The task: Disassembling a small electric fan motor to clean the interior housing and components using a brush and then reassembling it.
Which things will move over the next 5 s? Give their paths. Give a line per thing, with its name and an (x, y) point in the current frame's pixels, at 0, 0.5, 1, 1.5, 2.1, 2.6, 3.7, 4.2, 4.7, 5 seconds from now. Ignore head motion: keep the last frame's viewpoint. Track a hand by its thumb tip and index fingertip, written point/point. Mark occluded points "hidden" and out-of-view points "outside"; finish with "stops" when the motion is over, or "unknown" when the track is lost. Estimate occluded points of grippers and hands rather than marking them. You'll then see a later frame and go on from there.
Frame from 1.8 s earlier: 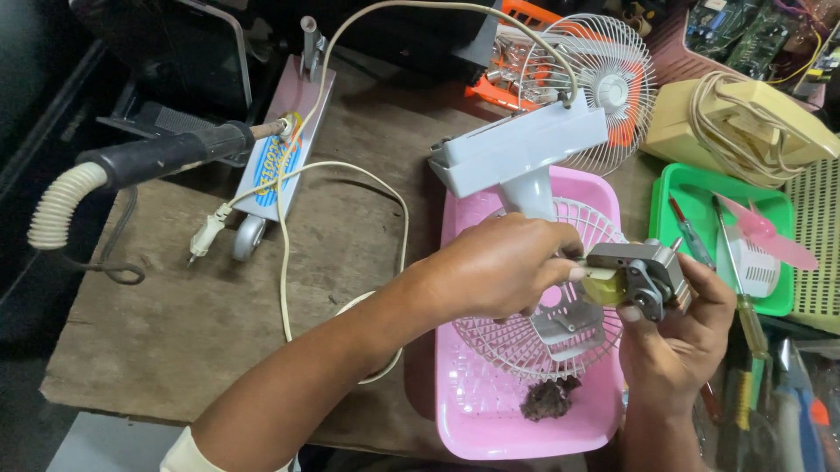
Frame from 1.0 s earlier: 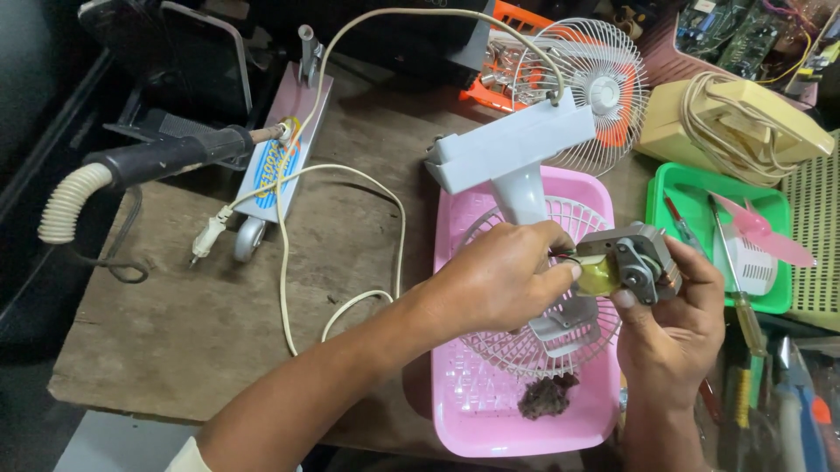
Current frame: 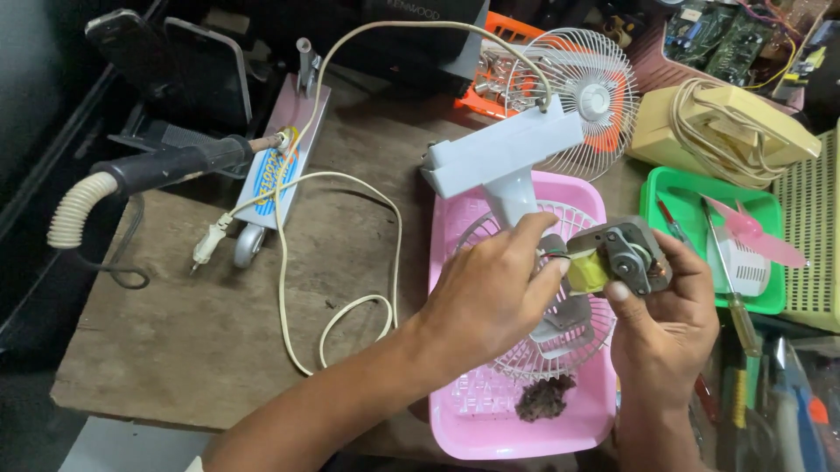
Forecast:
small metal fan motor with yellow coil: (617, 258) (598, 254) (575, 284) (573, 298) (574, 299) (573, 299) (567, 300) (566, 305) stops
left hand: (564, 273)/(558, 232) (595, 304)/(577, 206) (563, 332)/(590, 239) (548, 332)/(591, 255) (544, 332)/(590, 255) (544, 331)/(590, 254) (544, 333)/(593, 254) (575, 352)/(603, 260) (573, 350)/(603, 267) (573, 350)/(603, 267)
right hand: (614, 284)/(660, 235) (585, 291)/(637, 225) (634, 267)/(623, 294) (619, 302)/(617, 311) (620, 302)/(617, 311) (626, 301)/(616, 314) (610, 306)/(608, 307) (624, 315)/(610, 317) (615, 319)/(612, 315) (614, 319)/(609, 315)

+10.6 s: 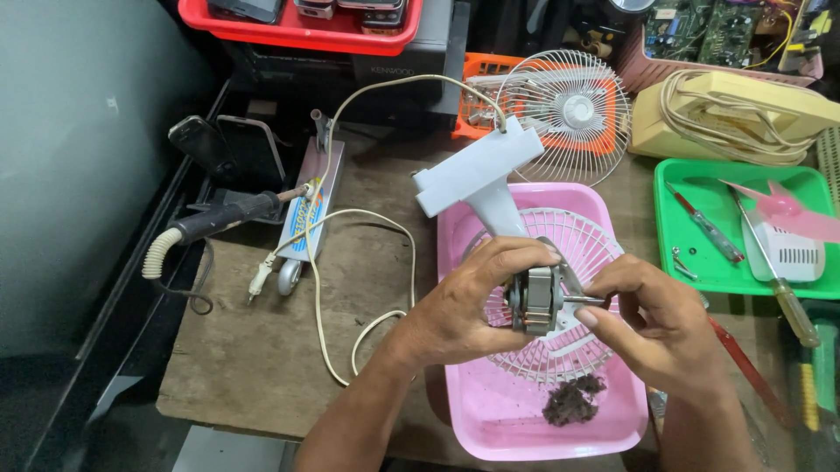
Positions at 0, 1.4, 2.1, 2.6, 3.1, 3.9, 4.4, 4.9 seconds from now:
red tester screwdriver with clear handle: (706, 226) (706, 226) (706, 226) (706, 226) (706, 226) (758, 267) (775, 345) (649, 313)
right hand: (583, 315)/(590, 294) (589, 302)/(590, 312) (593, 302)/(587, 308) (626, 291)/(627, 278) (734, 287)/(730, 280) (794, 298)/(778, 268) (790, 359)/(815, 325) (630, 347)/(654, 290)

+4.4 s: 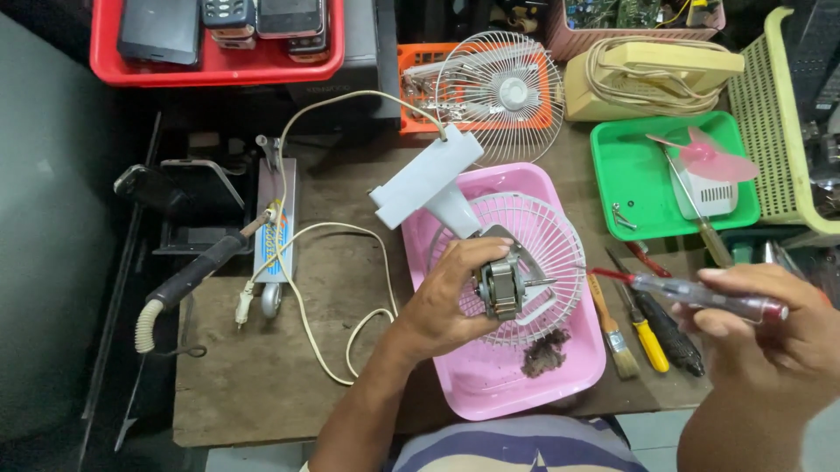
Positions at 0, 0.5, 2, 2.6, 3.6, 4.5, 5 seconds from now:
red tester screwdriver with clear handle: (689, 292) (581, 300) (548, 304) (553, 300) (544, 307) (556, 302) (663, 222)
right hand: (702, 300)/(718, 270) (571, 328)/(584, 280) (551, 322)/(528, 283) (548, 317)/(531, 283) (536, 330)/(516, 288) (547, 325)/(533, 283) (699, 216)/(695, 209)

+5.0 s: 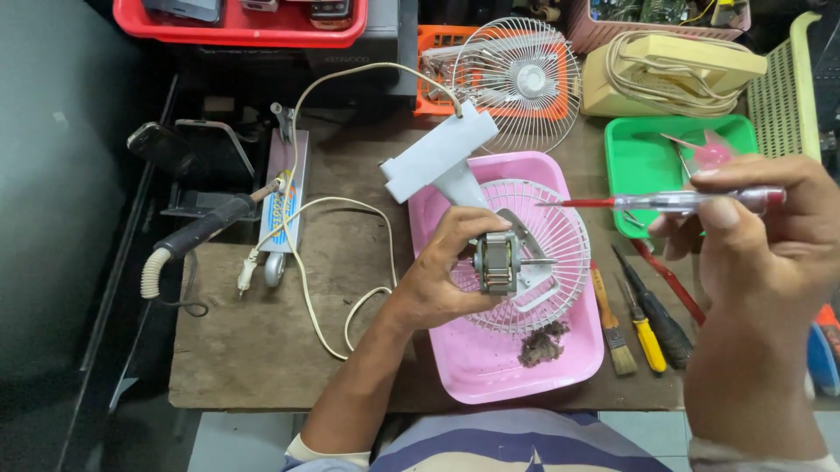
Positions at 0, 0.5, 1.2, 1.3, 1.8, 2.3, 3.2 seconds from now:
small metal fan motor with yellow coil: (496, 262) (475, 231) (465, 213) stops
red tester screwdriver with clear handle: (669, 202) (571, 234) (537, 207) stops
left hand: (508, 296)/(505, 227) (484, 272)/(468, 191) (455, 244)/(449, 167) (453, 243)/(449, 167) (453, 244)/(449, 168) (452, 244)/(448, 168) (462, 249)/(457, 168)
right hand: (707, 195)/(703, 190) (605, 263)/(592, 240) (564, 219)/(555, 199) (563, 219)/(553, 199) (552, 217)/(545, 197) stops

